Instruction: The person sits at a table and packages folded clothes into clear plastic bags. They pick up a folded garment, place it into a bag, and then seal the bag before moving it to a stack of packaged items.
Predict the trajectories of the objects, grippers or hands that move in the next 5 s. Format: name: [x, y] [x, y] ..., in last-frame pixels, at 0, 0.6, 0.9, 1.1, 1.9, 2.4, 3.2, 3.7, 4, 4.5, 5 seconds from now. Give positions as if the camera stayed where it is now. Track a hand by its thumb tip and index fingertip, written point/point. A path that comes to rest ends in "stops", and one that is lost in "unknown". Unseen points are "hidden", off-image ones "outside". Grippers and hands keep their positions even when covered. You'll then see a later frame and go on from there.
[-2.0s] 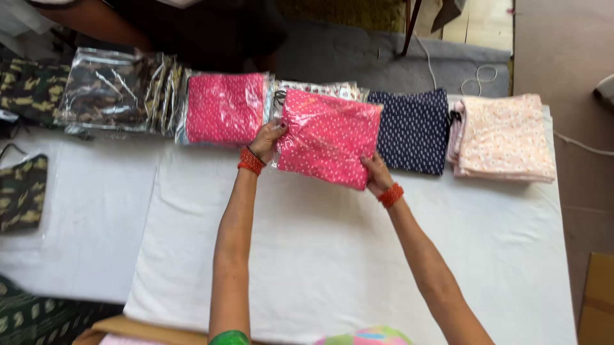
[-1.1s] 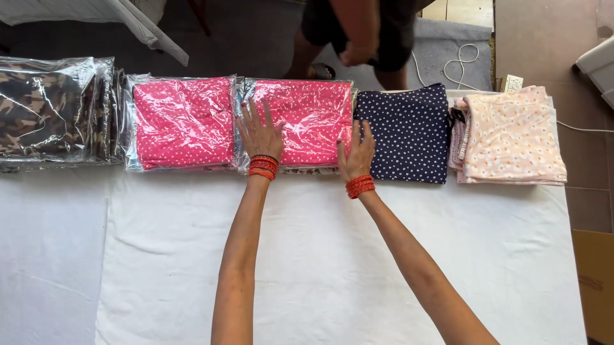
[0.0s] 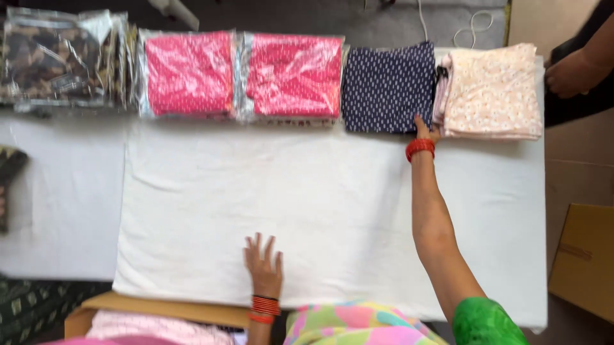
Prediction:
navy polka-dot folded garment: [389, 89] [386, 141] [393, 233] [401, 246] [383, 265] [387, 269] stops
clear plastic bag with round sticker: hidden hidden hidden hidden hidden hidden outside outside outside outside [272, 280]
left hand: [279, 251]/[271, 236] [328, 251]/[328, 239] [328, 237]/[361, 237] [350, 244]/[363, 241] outside outside outside outside outside outside [363, 247]/[365, 250]
right hand: [416, 115]/[426, 119] [406, 162]/[406, 158] [411, 257]/[411, 253] [417, 269]/[422, 266] [402, 283]/[401, 288] [400, 287]/[400, 287] [401, 286]/[400, 288] [400, 286]/[401, 286] [401, 285]/[401, 286] [401, 291]/[397, 301] [385, 273]/[368, 262]

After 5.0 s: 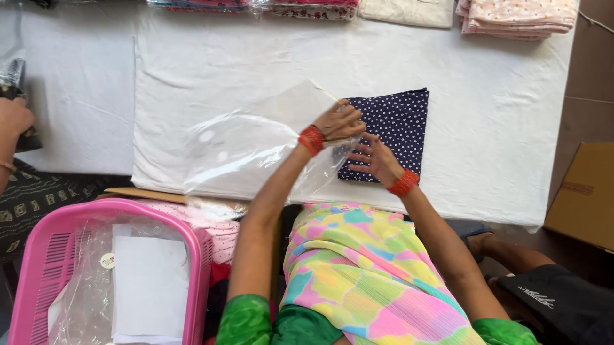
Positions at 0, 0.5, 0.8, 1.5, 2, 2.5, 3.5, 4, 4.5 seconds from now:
navy polka-dot folded garment: [386, 134] [386, 134] [386, 134] [386, 134] [386, 134] [386, 134] [374, 129] [402, 158] [412, 157]
clear plastic bag with round sticker: [264, 151] [276, 136] [275, 135] [275, 116] [276, 108] [256, 112] [249, 120] [252, 122] [272, 155]
left hand: [356, 124]/[357, 125] [338, 129]/[344, 122] [324, 121]/[308, 118] [345, 155]/[340, 110] [318, 142]/[336, 117] [288, 133]/[294, 109] [292, 125]/[289, 104] [298, 125]/[304, 109] [342, 172]/[345, 170]
right hand: [374, 138]/[359, 134] [360, 150]/[355, 141] [359, 148]/[351, 148] [348, 137]/[359, 127] [360, 121]/[354, 120] [393, 135]/[414, 123] [366, 162]/[371, 159] [413, 186]/[416, 181] [418, 188]/[414, 189]

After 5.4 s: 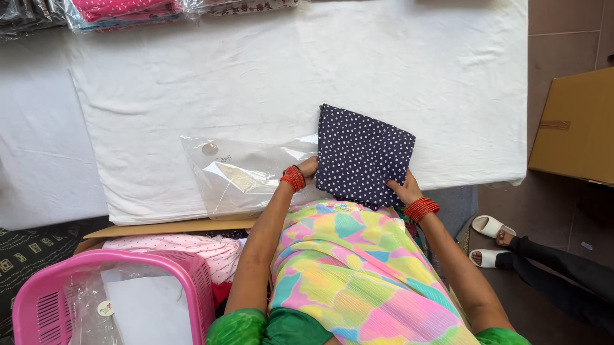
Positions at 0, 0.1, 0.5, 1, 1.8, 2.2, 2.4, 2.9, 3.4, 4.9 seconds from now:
navy polka-dot folded garment: [363, 157] [364, 155] [371, 135] [375, 132] [336, 139] [330, 102] [334, 113] [332, 151] [314, 140] [293, 120]
clear plastic bag with round sticker: [254, 175] [256, 171] [264, 168] [259, 146] [226, 155] [231, 151] [236, 151] [236, 144] [256, 112] [294, 123]
left hand: [327, 164]/[332, 161] [327, 166]/[333, 165] [351, 173]/[357, 163] [319, 155]/[326, 156] [296, 148]/[298, 134] [291, 139]/[284, 129] [279, 131]/[273, 123] [301, 122]/[299, 115] [344, 151]/[347, 144] [338, 176]/[348, 157]
right hand: [388, 182]/[395, 163] [389, 179]/[409, 154] [351, 177]/[373, 150] [376, 166]/[376, 140] [381, 142]/[363, 110] [371, 127]/[360, 98] [381, 139]/[367, 110] [367, 159]/[341, 146] [363, 164]/[356, 137] [306, 127]/[308, 105]

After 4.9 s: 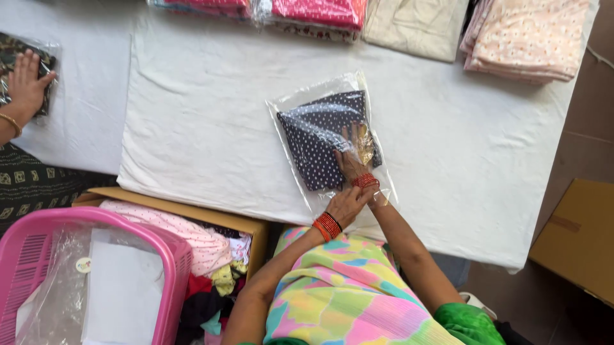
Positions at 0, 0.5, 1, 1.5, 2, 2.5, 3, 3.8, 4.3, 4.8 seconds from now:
navy polka-dot folded garment: [327, 139] [320, 124] [314, 103] [325, 108] [321, 119] [321, 119] [321, 119] [321, 133] [325, 137] [326, 136]
clear plastic bag with round sticker: [328, 142] [320, 130] [316, 116] [332, 126] [335, 138] [327, 132] [319, 129] [321, 134] [325, 140] [330, 150]
left hand: [358, 204]/[373, 188] [354, 199]/[367, 188] [345, 173]/[343, 166] [330, 152]/[330, 130] [304, 194]/[326, 185] [311, 204]/[311, 202] [283, 169]/[287, 174] [287, 170]/[274, 169] [257, 161]/[261, 158] [301, 192]/[280, 162]
right hand: [337, 148]/[345, 128] [313, 131]/[318, 105] [308, 122]/[309, 97] [348, 158]/[351, 133] [438, 180]/[430, 176] [382, 165]/[369, 155] [376, 153]/[371, 153] [366, 145]/[380, 148] [398, 169]/[383, 182] [374, 176]/[386, 158]

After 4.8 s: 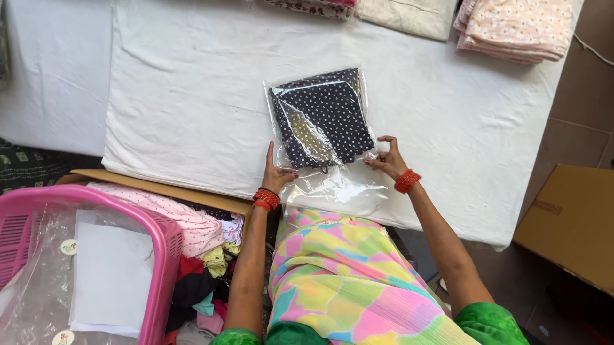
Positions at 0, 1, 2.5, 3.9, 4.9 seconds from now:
navy polka-dot folded garment: [321, 118] [315, 99] [326, 112] outside outside
clear plastic bag with round sticker: [324, 132] [316, 101] [325, 114] outside outside
left hand: [294, 174]/[273, 144] [264, 122]/[269, 113] [305, 136]/[289, 131] outside outside
right hand: [368, 160]/[380, 143] [371, 131]/[373, 111] [338, 176]/[330, 162] outside outside

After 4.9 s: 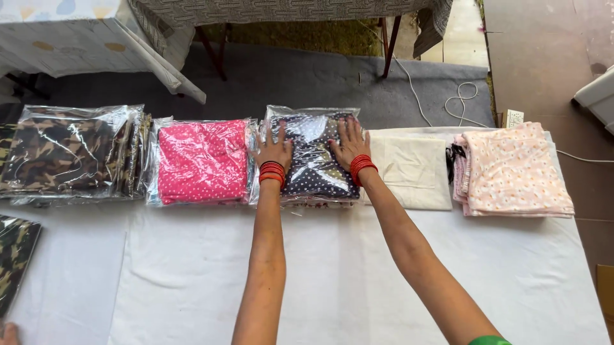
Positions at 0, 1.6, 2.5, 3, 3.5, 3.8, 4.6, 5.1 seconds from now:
navy polka-dot folded garment: [314, 156] [331, 188] stops
cream folded garment with drawstring: [410, 172] [424, 170] [427, 332] [421, 324] [426, 313] stops
plain clear plastic bag: hidden hidden hidden outside outside [349, 320] [368, 331] [314, 331]
right hand: [327, 141]/[337, 115] [444, 191]/[456, 186] outside outside/[465, 342] outside/[440, 336] outside/[397, 337] [427, 300]/[427, 294] [388, 295]/[384, 291]

